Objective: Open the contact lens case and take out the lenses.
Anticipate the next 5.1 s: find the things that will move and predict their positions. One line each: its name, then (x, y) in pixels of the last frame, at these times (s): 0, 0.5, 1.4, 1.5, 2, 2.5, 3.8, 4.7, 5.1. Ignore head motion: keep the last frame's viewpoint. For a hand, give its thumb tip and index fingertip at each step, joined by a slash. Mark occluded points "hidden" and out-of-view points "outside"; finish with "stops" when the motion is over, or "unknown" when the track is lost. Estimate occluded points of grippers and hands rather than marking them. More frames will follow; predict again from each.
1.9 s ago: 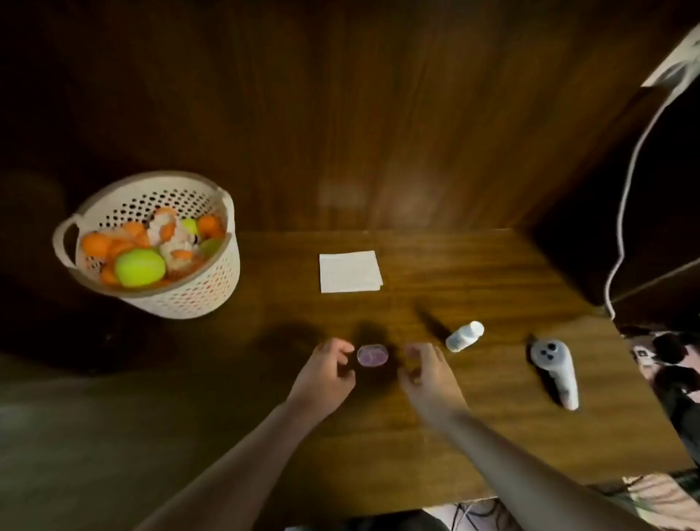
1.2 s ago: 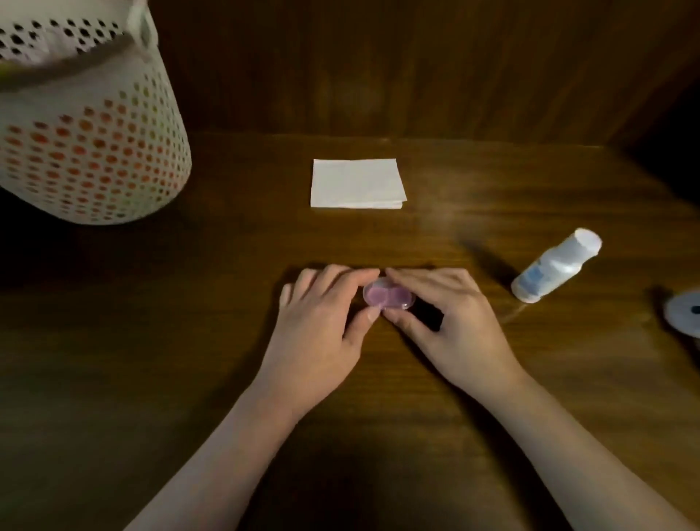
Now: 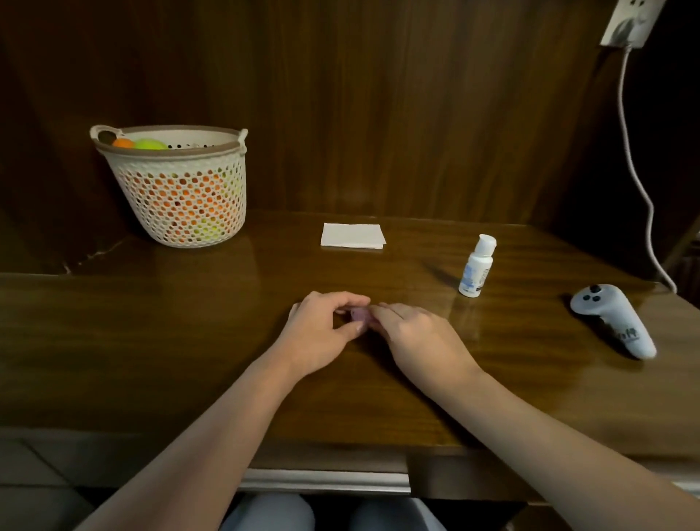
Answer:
translucent two-well contact lens case: hidden hidden (372, 325) (372, 325) (372, 317) (370, 323) (367, 321) (366, 319) (418, 303)
pink round screw cap: (360, 314) (357, 316) (362, 322) (363, 322) (363, 313) (360, 321) (357, 319) (356, 316) (410, 298)
left hand: (361, 320)/(369, 295) (363, 324)/(364, 298) (366, 331)/(363, 295) (368, 332)/(362, 292) (366, 325)/(356, 299) (370, 318)/(364, 308) (371, 321)/(359, 306) (369, 322)/(360, 309) (369, 325)/(344, 282)
right hand: (377, 330)/(367, 307) (378, 333)/(366, 310) (381, 303)/(374, 297) (381, 292)/(376, 290) (378, 295)/(372, 281) (376, 291)/(380, 290) (371, 330)/(375, 315) (365, 322)/(370, 318) (416, 297)/(421, 302)

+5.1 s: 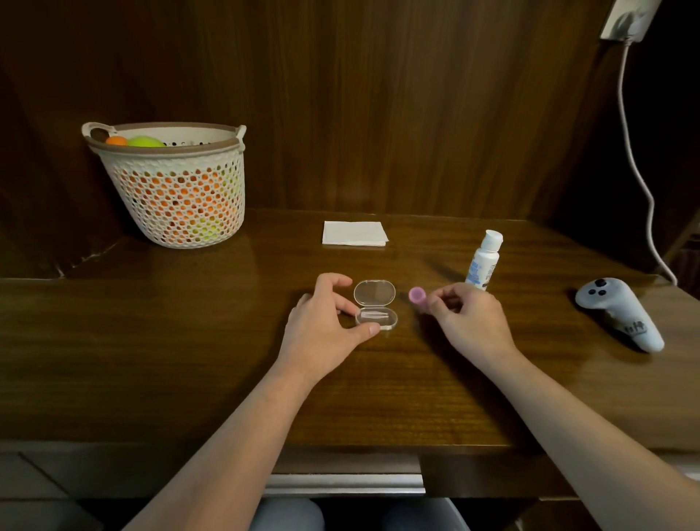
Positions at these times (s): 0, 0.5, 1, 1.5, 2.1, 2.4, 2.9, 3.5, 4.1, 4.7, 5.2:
clear oval hinged box: (376, 312) (373, 312) (369, 316) (316, 300) (295, 288) stops
translucent two-well contact lens case: (425, 300) (424, 302) (422, 303) (420, 305) (422, 304) (404, 303) (388, 297) stops
pink round screw cap: hidden hidden hidden (427, 307) (428, 304) (410, 305) (396, 295) stops
pink round screw cap: (417, 296) (415, 297) (414, 298) (412, 299) (412, 299) (396, 297) (380, 295) stops
left hand: (377, 324)/(351, 281) (371, 317)/(358, 288) (365, 313)/(368, 295) (319, 300)/(323, 285) (379, 297)/(388, 278) (393, 305)/(399, 281) (385, 299)/(382, 286) (383, 303)/(387, 289) stops
right hand: (423, 294)/(429, 300) (368, 329)/(369, 276) (381, 322)/(367, 299) (328, 303)/(322, 298) (413, 313)/(423, 295) (402, 311)/(405, 305) (390, 307)/(387, 294) (387, 308)/(394, 302) (390, 311)/(392, 304) (391, 308)/(389, 285) (390, 309)/(392, 286)

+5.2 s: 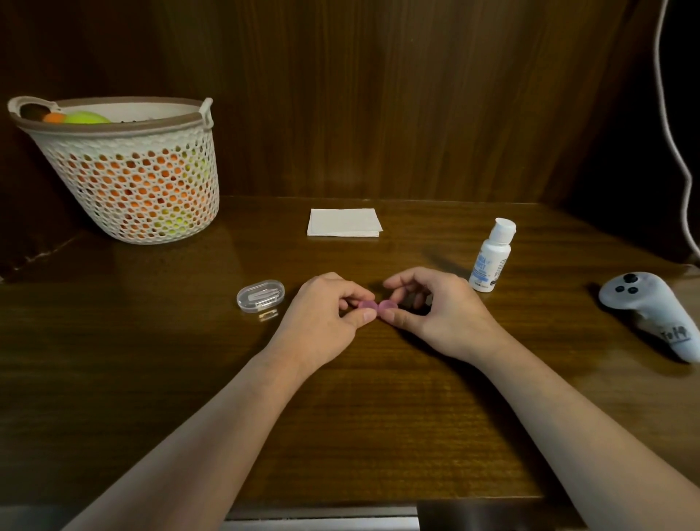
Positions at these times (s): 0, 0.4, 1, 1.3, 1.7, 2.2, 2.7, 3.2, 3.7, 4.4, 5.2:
pink round screw cap: (387, 307) (387, 306) (387, 307) (387, 306) (388, 306) (388, 307) (387, 305) (388, 305) (405, 296) (420, 299) (420, 299)
right hand: (381, 314)/(383, 286) (380, 313)/(383, 285) (376, 321)/(379, 272) (375, 320)/(381, 271) (376, 319)/(383, 274) (377, 322)/(380, 277) (380, 314)/(381, 281) (381, 309)/(382, 273) (401, 286)/(401, 289) (380, 313)/(378, 286) (380, 313)/(380, 293)

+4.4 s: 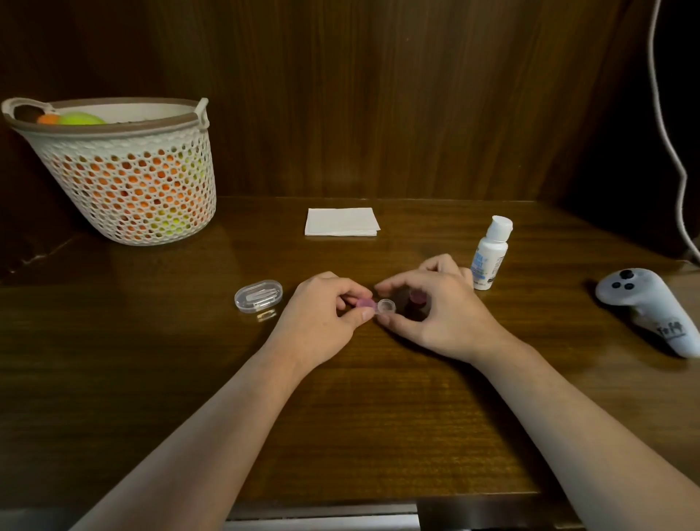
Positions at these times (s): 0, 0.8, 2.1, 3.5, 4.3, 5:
left hand: (370, 308)/(376, 290) (373, 311)/(373, 297) (372, 309)/(372, 293) (374, 310)/(369, 301) (364, 306)/(373, 293) (371, 305)/(358, 272)

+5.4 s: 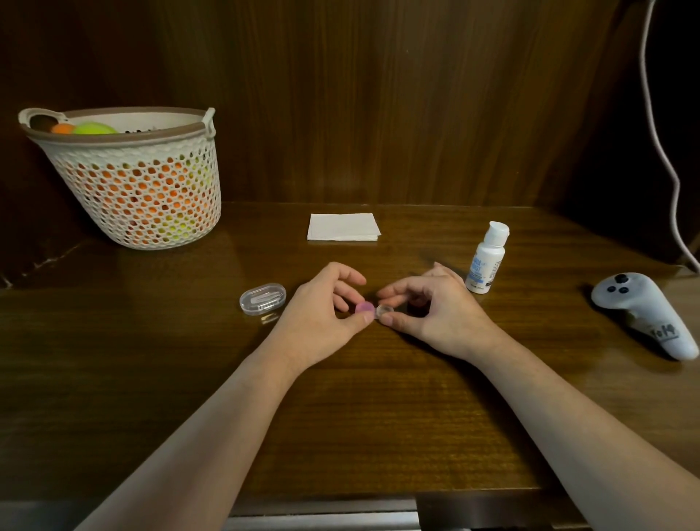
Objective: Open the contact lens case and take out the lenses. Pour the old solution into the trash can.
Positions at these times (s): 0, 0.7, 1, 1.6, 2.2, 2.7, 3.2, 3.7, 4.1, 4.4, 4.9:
translucent two-well contact lens case: (375, 311) (375, 311) (375, 311) (376, 307) (288, 354) outside outside outside outside outside hidden
pink round screw cap: (364, 308) (344, 299) (336, 295) hidden hidden hidden hidden hidden hidden hidden hidden
left hand: (374, 312)/(365, 277) (356, 285)/(362, 266) (336, 279)/(344, 281) (344, 285)/(353, 271) (193, 376)/(194, 379) outside outside outside outside outside outside
right hand: (379, 310)/(380, 292) (381, 311)/(380, 293) (383, 311)/(381, 291) (382, 309)/(383, 287) (300, 361)/(288, 320) outside outside outside outside outside outside

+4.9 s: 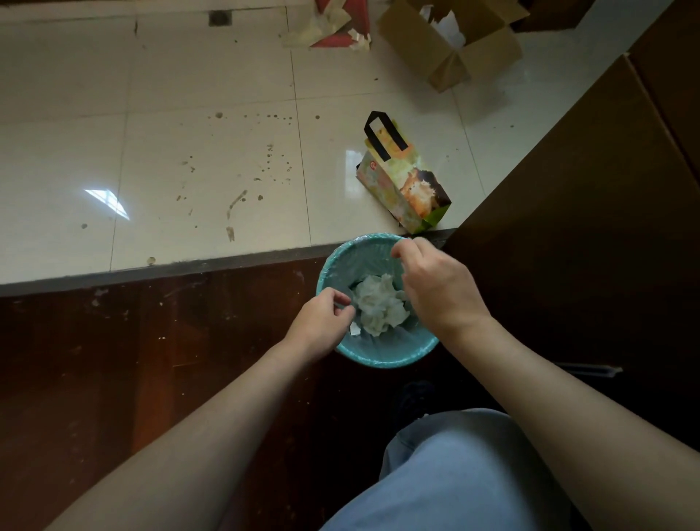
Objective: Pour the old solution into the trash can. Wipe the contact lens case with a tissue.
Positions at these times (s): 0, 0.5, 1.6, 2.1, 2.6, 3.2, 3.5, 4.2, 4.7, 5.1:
translucent two-well contact lens case: hidden hidden (432, 271) outside hidden hidden hidden hidden hidden hidden
left hand: (350, 305)/(348, 305) (353, 301)/(346, 311) (357, 292)/(363, 286) outside unknown
right hand: (416, 269)/(398, 250) (405, 274)/(397, 270) (422, 271)/(438, 260) unknown

